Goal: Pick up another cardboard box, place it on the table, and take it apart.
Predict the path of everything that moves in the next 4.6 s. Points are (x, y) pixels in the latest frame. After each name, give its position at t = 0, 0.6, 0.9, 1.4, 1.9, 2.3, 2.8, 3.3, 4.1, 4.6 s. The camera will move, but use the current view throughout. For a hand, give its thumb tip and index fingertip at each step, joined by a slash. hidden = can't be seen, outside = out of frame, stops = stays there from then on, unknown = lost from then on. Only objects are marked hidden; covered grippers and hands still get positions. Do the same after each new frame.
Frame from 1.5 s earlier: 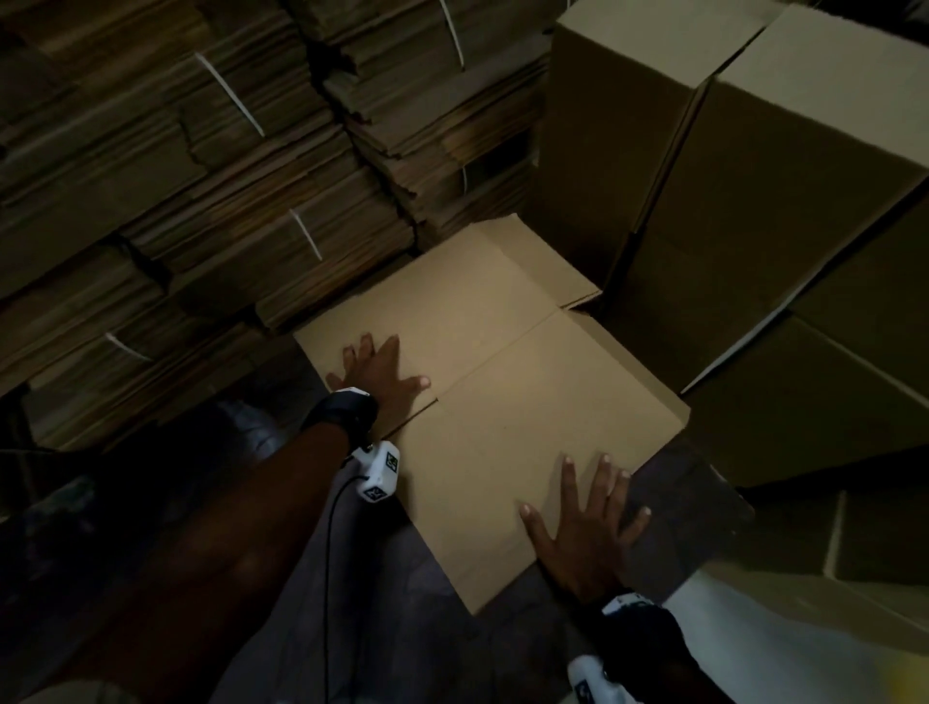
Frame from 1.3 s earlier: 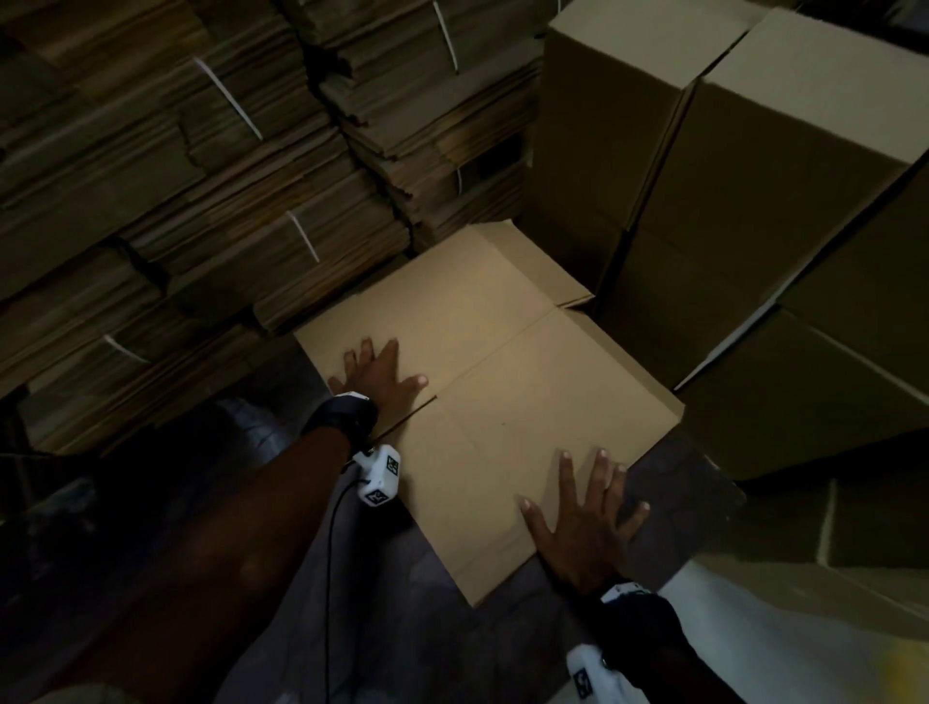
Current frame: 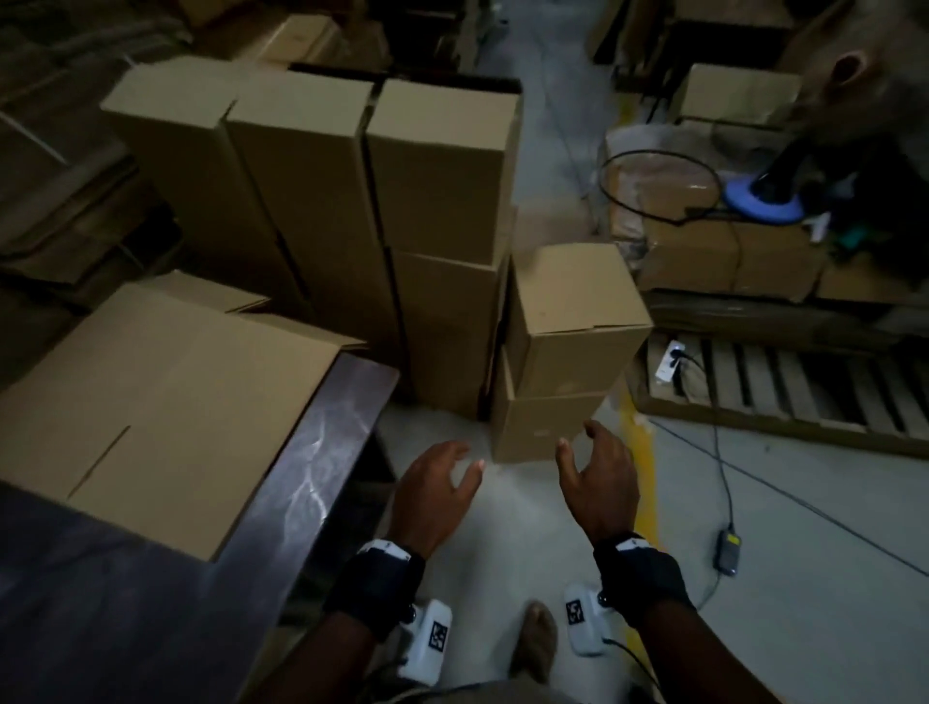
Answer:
small brown cardboard box: (576, 316) (576, 316) (575, 300) (570, 300) (570, 334) (511, 489) outside outside outside outside
left hand: (481, 463)/(471, 452) (574, 338)/(563, 335) (545, 304)/(519, 289) (553, 293)/(510, 289) (556, 339)/(500, 326) (516, 538)/(429, 553) outside unknown
right hand: (563, 443)/(583, 429) (648, 337)/(662, 330) (627, 304)/(647, 292) (613, 294)/(630, 276) (621, 324)/(627, 292) (572, 458)/(548, 398) outside outside outside outside

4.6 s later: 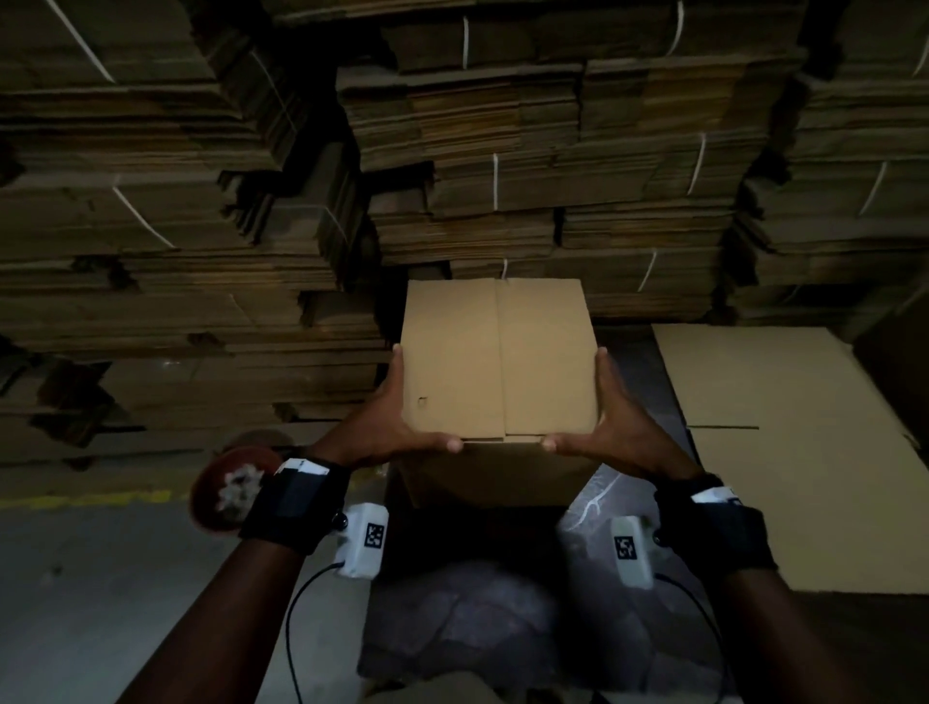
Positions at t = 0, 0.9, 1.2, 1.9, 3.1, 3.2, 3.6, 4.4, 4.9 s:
small brown cardboard box: (501, 389) (499, 390) (495, 387) (488, 377) (484, 378) (491, 378) (495, 375) (515, 359) (508, 369)
left hand: (461, 443)/(393, 340) (322, 406)/(252, 402) (418, 402)/(381, 391) (391, 336)/(383, 321) (409, 283)/(421, 285) (387, 275)/(390, 278) (416, 390)/(361, 373) (484, 427)/(413, 375) (414, 470)/(378, 463)
right hand: (542, 443)/(600, 341) (674, 425)/(735, 387) (591, 349)/(601, 322) (568, 430)/(572, 394) (528, 344)/(519, 335) (567, 323)/(549, 313) (592, 401)/(631, 337) (509, 393)/(504, 349) (437, 407)/(460, 418)

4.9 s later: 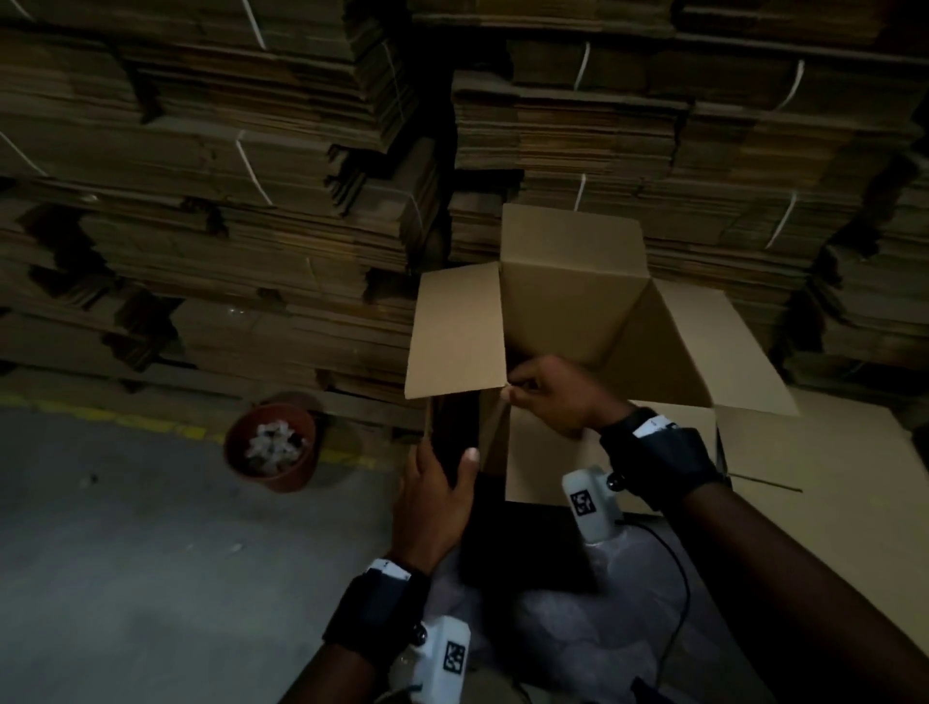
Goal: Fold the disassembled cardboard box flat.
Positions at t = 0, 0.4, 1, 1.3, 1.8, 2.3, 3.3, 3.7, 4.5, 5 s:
small brown cardboard box: (581, 370) (569, 379) (620, 360) (620, 349) (610, 379) (640, 346) (572, 431) (565, 431) (574, 428) (573, 428)
strip of clear packing tape: hidden hidden (663, 401) (663, 401) (663, 401) (663, 401) (663, 401) (663, 401) (705, 376) (746, 412)
left hand: (472, 445)/(431, 435) (546, 403)/(509, 362) (523, 406)/(478, 339) (537, 408)/(499, 354) (530, 384)/(507, 335) (544, 297)/(522, 245) (549, 377)/(544, 365) (546, 493)/(545, 409) (564, 410)/(551, 407) (596, 448)/(594, 431)
right hand: (503, 392)/(522, 407) (593, 346)/(616, 374) (757, 344)/(746, 352) (696, 410)/(721, 388) (706, 420)/(719, 391) (762, 368)/(793, 322) (667, 378)/(682, 351) (661, 378)/(659, 376) (663, 378)/(658, 396) (665, 378)/(657, 391)

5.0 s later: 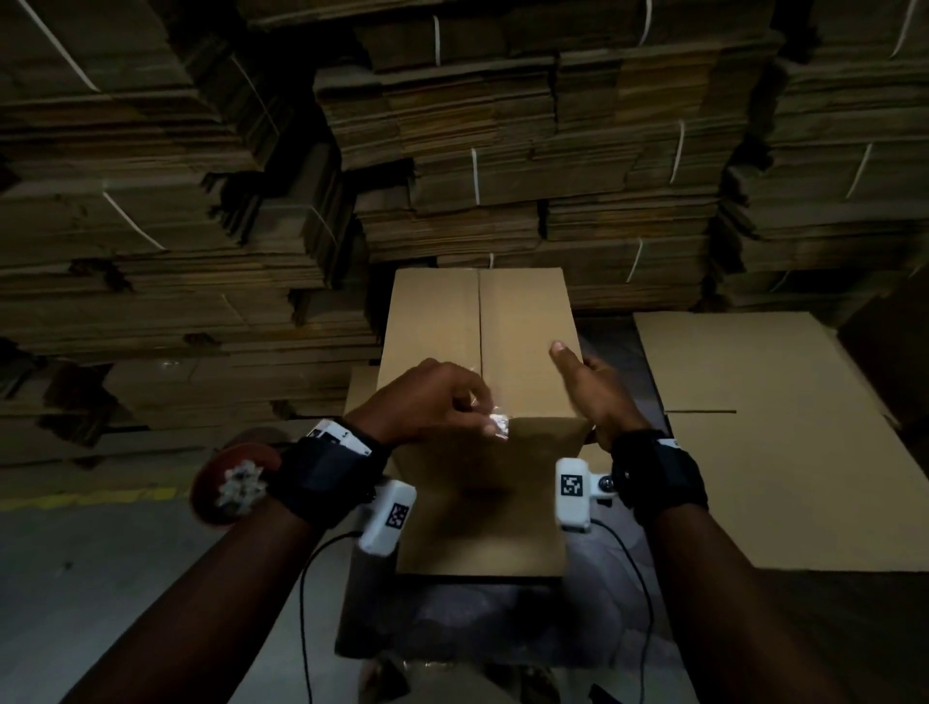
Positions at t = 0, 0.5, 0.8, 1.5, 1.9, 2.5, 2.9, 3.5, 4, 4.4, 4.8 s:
small brown cardboard box: (482, 409) (479, 412) (478, 412) (479, 414) (477, 420) (478, 426) (484, 427) (518, 383) stops
strip of clear packing tape: (488, 385) (482, 296) (494, 338) (484, 288) (482, 274) (480, 242) (446, 204) (214, 445) outside outside outside
left hand: (494, 427)/(493, 409) (454, 285)/(457, 281) (477, 365)/(478, 371) (486, 310)/(473, 301) (471, 276)/(465, 288) (472, 256)/(473, 266) (459, 195)/(458, 213) (338, 346)/(358, 371) (153, 615)/(160, 593) outside outside
right hand: (554, 340)/(552, 355) (555, 340)/(553, 364) (556, 339)/(552, 357) (553, 341)/(549, 359) (554, 340)/(553, 352) (553, 338)/(551, 349) (554, 338)/(551, 354) (499, 359)/(516, 345) (273, 580)/(268, 568) (116, 640)/(109, 625) (29, 590)/(21, 581)

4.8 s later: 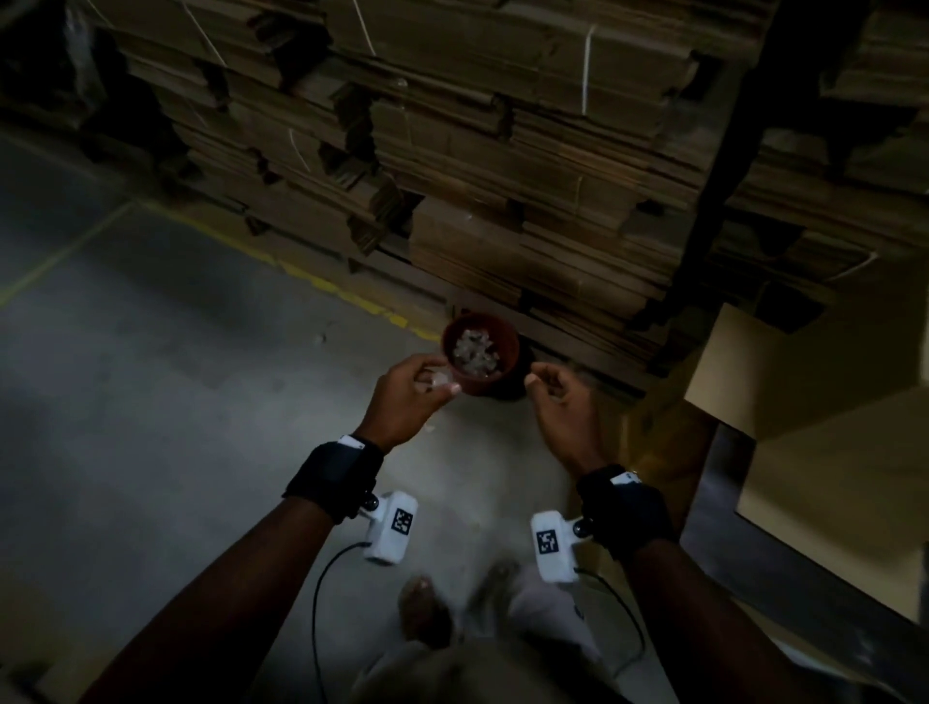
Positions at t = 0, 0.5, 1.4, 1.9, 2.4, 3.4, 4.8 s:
small brown cardboard box: (842, 414) (842, 414) (842, 414) (842, 414) (842, 414) (782, 392) (774, 393)
strip of clear packing tape: (438, 379) (470, 301) hidden hidden hidden hidden hidden
left hand: (457, 388)/(448, 367) (479, 303)/(475, 295) (500, 293)/(499, 291) (658, 401)/(668, 392) outside outside outside/(875, 292)
right hand: (530, 377)/(529, 368) (512, 305)/(516, 297) (556, 308)/(559, 302) (711, 426)/(721, 412) outside outside outside

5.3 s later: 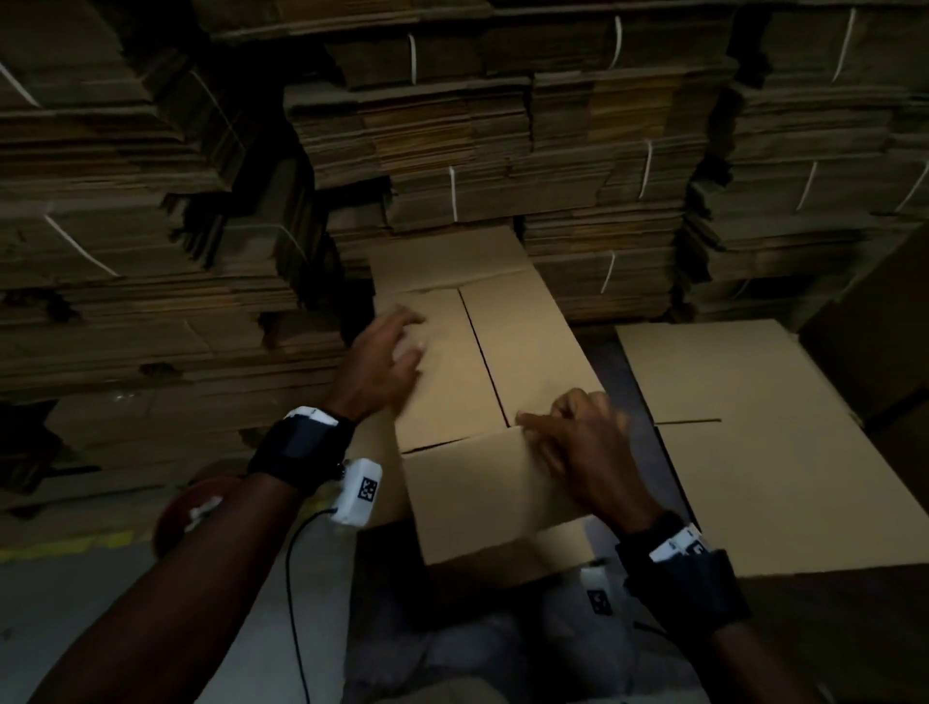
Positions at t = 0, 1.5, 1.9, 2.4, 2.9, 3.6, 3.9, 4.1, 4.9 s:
small brown cardboard box: (482, 399) (473, 407) (490, 398) (505, 388) (504, 410) (466, 400) (453, 444) (443, 491) (455, 519)
left hand: (423, 344)/(426, 327) (436, 466)/(377, 370) (466, 444)/(395, 375) (388, 488)/(291, 463) (457, 407)/(405, 376) (371, 382)/(344, 361) (324, 431)/(319, 372) (311, 496)/(304, 443) (300, 525)/(295, 483)
right hand: (533, 437)/(517, 419) (556, 458)/(580, 359) (576, 426)/(592, 352) (421, 456)/(436, 449) (532, 381)/(520, 392) (507, 408)/(529, 352) (438, 464)/(461, 413) (425, 514)/(442, 470) (565, 494)/(580, 483)

